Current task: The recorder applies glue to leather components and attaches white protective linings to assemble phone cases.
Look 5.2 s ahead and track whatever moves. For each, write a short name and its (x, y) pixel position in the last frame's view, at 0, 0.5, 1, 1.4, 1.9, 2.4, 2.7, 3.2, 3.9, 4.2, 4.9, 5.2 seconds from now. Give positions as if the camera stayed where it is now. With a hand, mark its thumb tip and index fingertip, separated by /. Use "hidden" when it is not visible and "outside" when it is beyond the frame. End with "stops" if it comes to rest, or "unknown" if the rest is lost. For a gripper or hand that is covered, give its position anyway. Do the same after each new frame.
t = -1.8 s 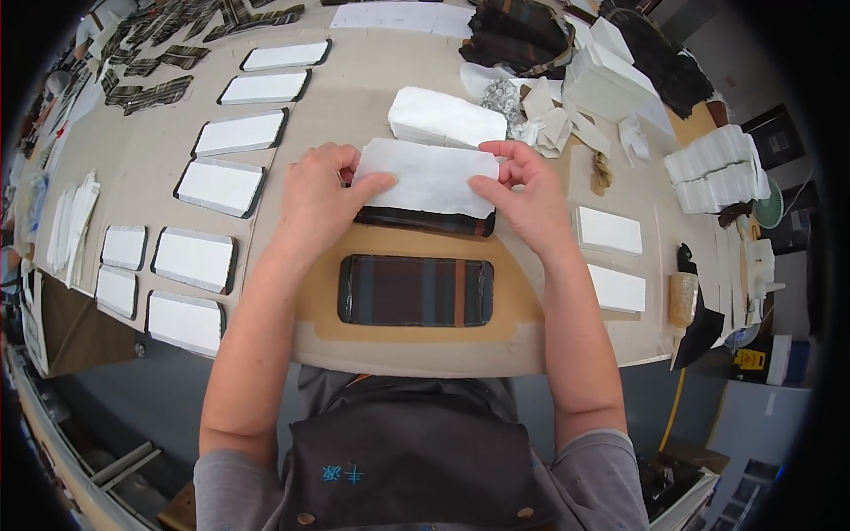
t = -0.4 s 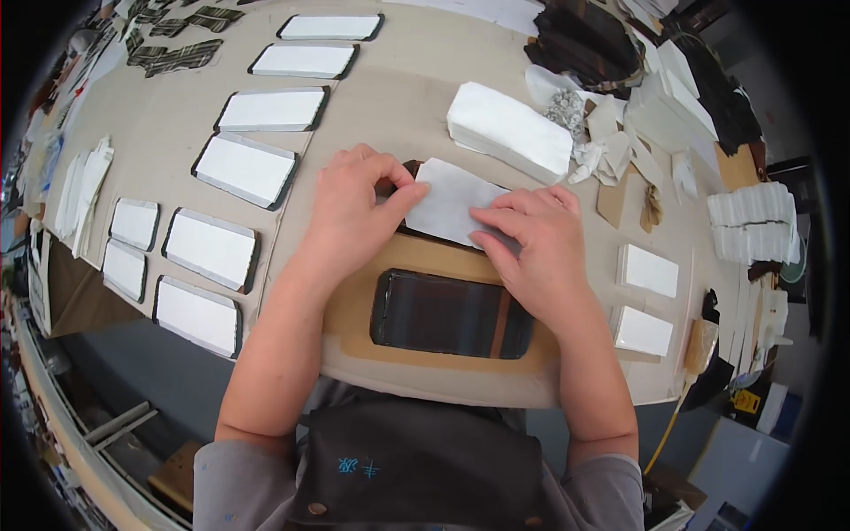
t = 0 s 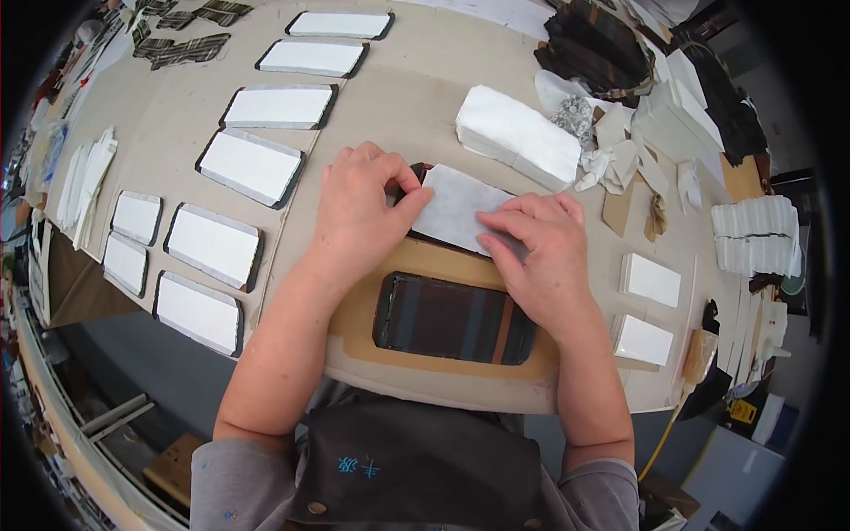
left hand: (417, 194)/(405, 191) (449, 230)/(483, 215) (491, 230)/(499, 222) (509, 245)/(527, 231) (512, 252)/(533, 226) (510, 256)/(529, 228) (505, 235)/(517, 222) (505, 235)/(511, 228) (488, 241)/(525, 241) (487, 232)/(508, 225) (426, 214)/(442, 208) (529, 141)/(527, 135)
right hand: (493, 238)/(491, 222) (491, 240)/(493, 217) (581, 221)/(580, 203) (556, 221)/(557, 203) (547, 232)/(552, 201) (547, 236)/(559, 192) (556, 224)/(559, 201) (555, 222)/(560, 202) (558, 221)/(562, 199) (566, 216)/(572, 195) (558, 253)/(551, 233) (579, 183)/(591, 147)

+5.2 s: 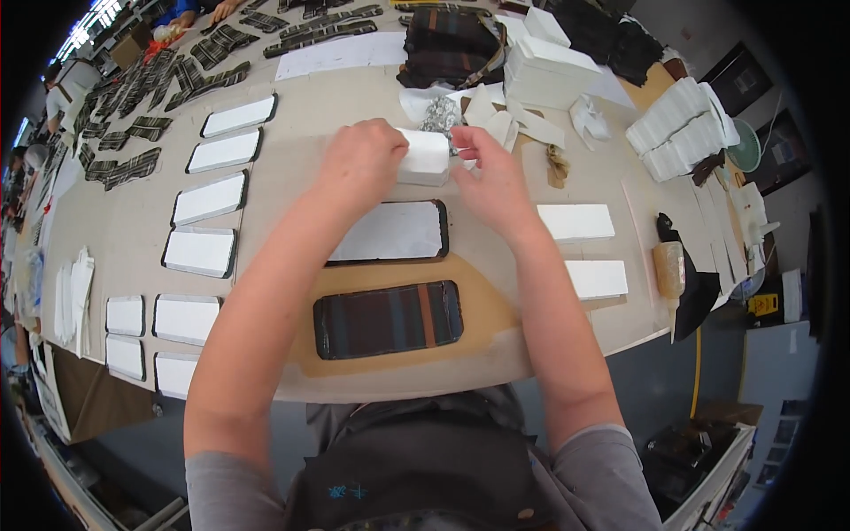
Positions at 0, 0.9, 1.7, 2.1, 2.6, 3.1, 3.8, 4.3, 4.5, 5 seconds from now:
thin white lining sheet: (402, 145) (401, 146) (360, 272) (386, 303) (390, 317) (389, 320) (380, 324) stops
left hand: (399, 155)/(398, 151) (381, 137)/(378, 139) (329, 299)/(326, 245) (335, 330)/(328, 329) (345, 343)/(330, 348) (347, 344)/(333, 349) (338, 344)/(324, 334) (311, 355)/(310, 335) (329, 363)/(331, 351) (336, 337)/(343, 315)
right hand: (456, 169)/(456, 135) (434, 179)/(438, 159) (374, 251)/(360, 240) (428, 301)/(426, 268) (427, 317)/(428, 281) (428, 307)/(423, 272) (403, 328)/(395, 322) (398, 326)/(383, 307) (397, 330)/(379, 308) (396, 333)/(376, 306)

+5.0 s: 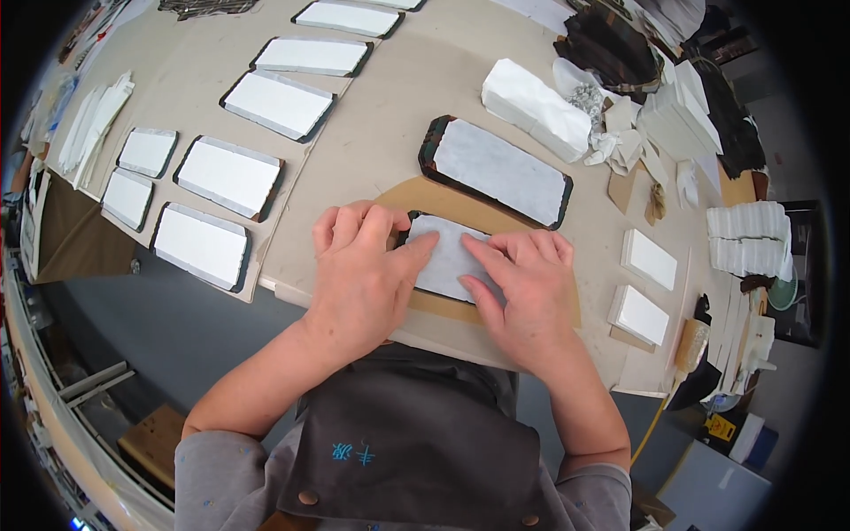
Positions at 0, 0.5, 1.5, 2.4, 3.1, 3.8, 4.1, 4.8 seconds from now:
thin white lining sheet: (467, 263) (480, 261) (484, 267) (485, 268) (480, 267) stops
left hand: (409, 259)/(430, 238) (479, 283)/(498, 269) (502, 292)/(528, 274) (485, 288)/(507, 279) (472, 301)/(502, 285) (473, 307)/(501, 290) (471, 311)/(505, 288) (485, 306)/(511, 281)
right hand: (475, 283)/(472, 246) (541, 279)/(554, 239) (546, 271)/(548, 250) (550, 266)/(552, 249) (538, 286)/(544, 271) (536, 282)/(539, 266) (543, 278)/(546, 260) (538, 286)/(548, 269)

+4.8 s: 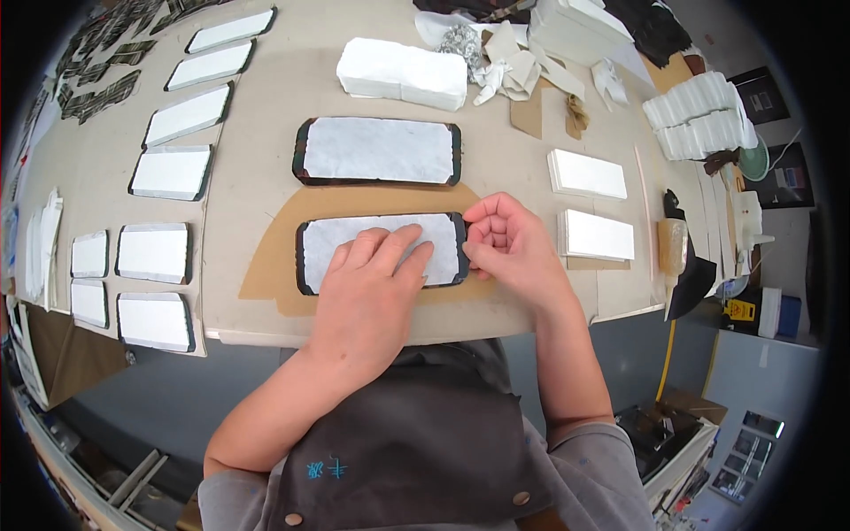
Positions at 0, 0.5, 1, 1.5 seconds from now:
thin white lining sheet: (380, 252) (391, 245) (401, 238) (401, 238)
left hand: (411, 285)/(427, 251) (346, 286)/(353, 249) (581, 259)/(606, 214) (582, 260)/(584, 208)
right hand: (464, 245)/(470, 223) (449, 243)/(435, 230) (627, 260)/(646, 239) (615, 271)/(635, 234)

